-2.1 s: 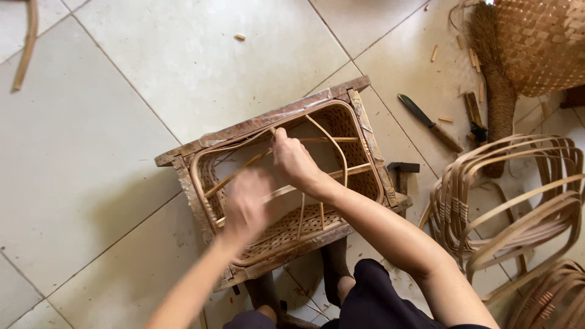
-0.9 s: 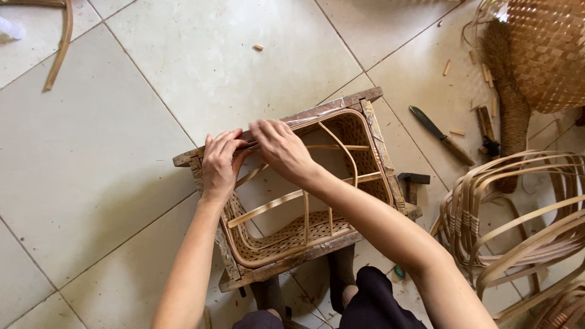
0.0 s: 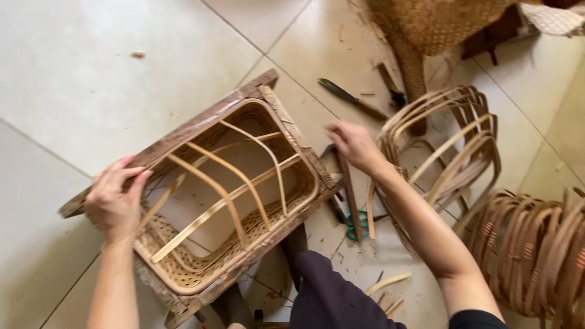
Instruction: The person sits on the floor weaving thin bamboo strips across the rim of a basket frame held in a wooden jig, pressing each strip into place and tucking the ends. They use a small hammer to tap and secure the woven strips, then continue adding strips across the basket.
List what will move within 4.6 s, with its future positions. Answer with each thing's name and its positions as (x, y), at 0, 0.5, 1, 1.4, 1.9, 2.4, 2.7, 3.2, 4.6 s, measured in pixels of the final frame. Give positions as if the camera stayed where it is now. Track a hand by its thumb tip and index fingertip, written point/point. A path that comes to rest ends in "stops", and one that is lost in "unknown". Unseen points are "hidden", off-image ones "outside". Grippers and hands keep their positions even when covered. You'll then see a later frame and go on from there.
small hammer with wooden handle: (347, 187) (347, 187) (347, 187) (347, 187) (347, 187) (347, 187) (347, 187) (347, 187) (218, 144)
pale yellow bamboo strip: hidden hidden (351, 116) (189, 191) (208, 190) (209, 191) (209, 191) (199, 198) (199, 198)
left hand: (145, 173)/(139, 172) (139, 180)/(134, 178) (152, 165)/(149, 161) (161, 157)/(157, 155) (164, 151)/(159, 149) (166, 153)/(161, 151) (164, 155)/(162, 152) (149, 173)/(158, 160) (144, 160)/(155, 153)
right hand: (332, 136)/(330, 129) (352, 192)/(361, 181) (352, 128)/(353, 121) (172, 141)/(173, 146) (189, 157)/(192, 156) (191, 162)/(188, 158) (179, 159)/(181, 155) (341, 141)/(349, 127) (221, 148)/(202, 122)

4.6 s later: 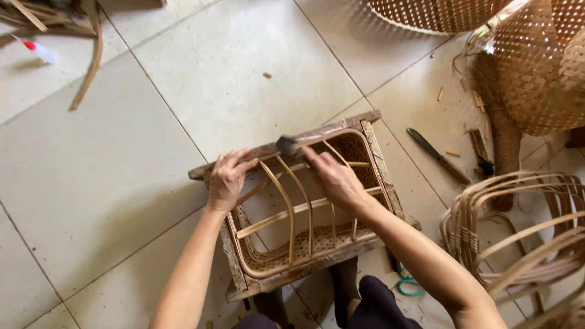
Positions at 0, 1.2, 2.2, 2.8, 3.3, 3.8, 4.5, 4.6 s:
small hammer with wooden handle: (315, 167) (426, 223) (373, 262) (368, 251) (371, 243) (340, 253) (271, 212) (269, 213)
left hand: (246, 162)/(256, 159) (226, 201)/(210, 179) unknown
right hand: (311, 171)/(303, 145) (415, 233)/(423, 211) (378, 268)/(373, 246) (362, 252)/(359, 232) (355, 249)/(349, 226) (338, 257)/(320, 237) (273, 216)/(256, 192) (271, 215)/(254, 191)

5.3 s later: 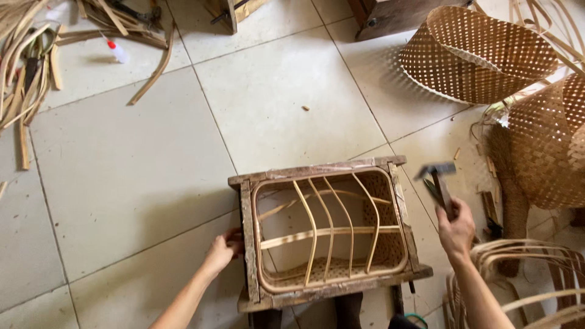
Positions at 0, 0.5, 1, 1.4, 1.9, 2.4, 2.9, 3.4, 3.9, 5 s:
wooden jig holding a woven basket: (327, 230) (326, 235) (322, 213) (311, 228) (308, 233) (316, 220) stops
small hammer with wooden handle: (442, 196) (415, 234) (415, 234) (415, 234) (415, 234) (415, 234) (415, 234) (435, 234) (390, 227) (311, 253)
short flat bamboo stick: hidden hidden hidden hidden outside outside outside (153, 319) (250, 223) (253, 242)
left hand: (242, 239)/(244, 228) (239, 254)/(239, 233) (206, 246)/(204, 229) (200, 232)/(195, 221) (214, 249)/(209, 236) outside/(147, 323) outside (165, 325)/(159, 324) (266, 226)/(261, 219) (259, 247)/(256, 240)
right hand: (437, 208)/(450, 201) (402, 228)/(399, 221) (426, 224)/(425, 210) (419, 225)/(421, 215) (385, 242)/(387, 231) (417, 246)/(418, 232) (410, 243)/(424, 229) (429, 242)/(434, 245) (390, 253)/(388, 258) (319, 281)/(318, 264)

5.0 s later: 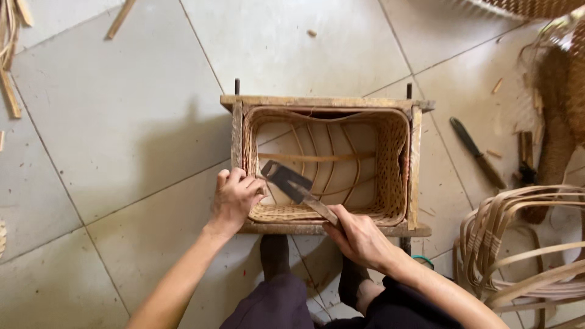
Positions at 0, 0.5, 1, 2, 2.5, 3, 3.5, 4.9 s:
wooden jig holding a woven basket: (326, 166) (326, 166) (326, 166) (326, 166) (326, 166) (322, 177) (312, 155) (305, 165)
small hammer with wooden handle: (313, 203) (302, 213) (331, 182) (385, 163) (437, 209) (434, 214) stops
short flat bamboo stick: (256, 187) (252, 192) (260, 141) (230, 125) hidden hidden hidden hidden
left hand: (265, 192)/(261, 185) (259, 198)/(257, 192) (266, 141)/(262, 139) (234, 129)/(234, 126) (202, 248)/(197, 252) (230, 185)/(228, 168) (188, 176)/(186, 168) (341, 198)/(357, 186)
right hand: (326, 227)/(326, 210) (327, 239)/(327, 223) (334, 210)/(335, 191) (379, 188)/(382, 174) (428, 220)/(440, 216) (400, 180)/(402, 172) (423, 170)/(426, 160) (404, 197)/(411, 180)

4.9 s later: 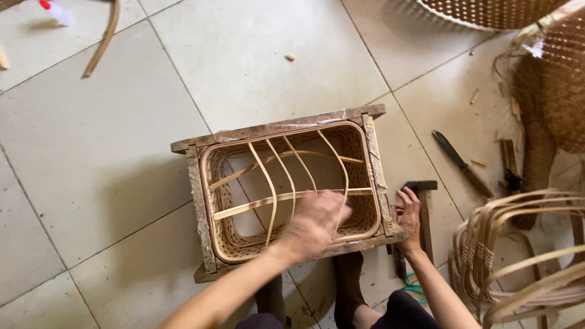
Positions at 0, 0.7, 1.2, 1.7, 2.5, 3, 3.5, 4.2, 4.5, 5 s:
wooden jig holding a woven basket: (288, 192) (207, 161) (99, 121) (86, 92) stops
oval woven bamboo band: (489, 13) (489, 13) (489, 13) (489, 13) outside outside outside stops
left hand: (330, 218)/(344, 204) (311, 200)/(321, 185) (130, 180)/(126, 153) (228, 172)/(235, 156) (314, 121)/(305, 99) (315, 120)/(305, 101) (317, 120)/(306, 100) (317, 122)/(309, 100) (318, 119)/(308, 98) (326, 105)/(316, 79)
right hand: (394, 209)/(400, 192) (400, 238)/(406, 220) (412, 255)/(423, 237) (436, 201)/(443, 184) (458, 16)/outside outside outside outside (359, 21)/outside outside

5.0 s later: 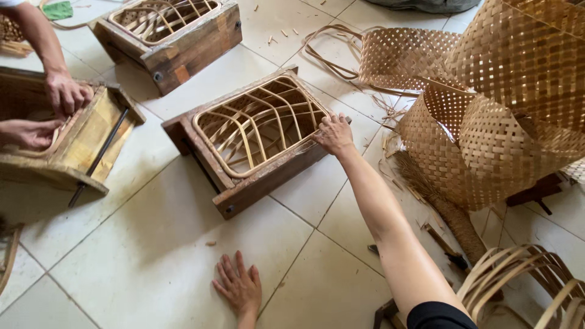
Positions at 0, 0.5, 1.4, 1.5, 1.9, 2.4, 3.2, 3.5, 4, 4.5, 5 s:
dark wooden jig with bamboo-braced basket: (259, 139) (282, 193) (300, 268) (296, 277) (289, 318) (282, 315) outside stops
left hand: (254, 259)/(235, 240) (273, 266)/(270, 261) outside/(303, 298) outside/(298, 318) outside outside outside outside outside outside outside
right hand: (306, 135)/(319, 123) (282, 237)/(297, 227) outside outside outside outside outside outside outside outside outside

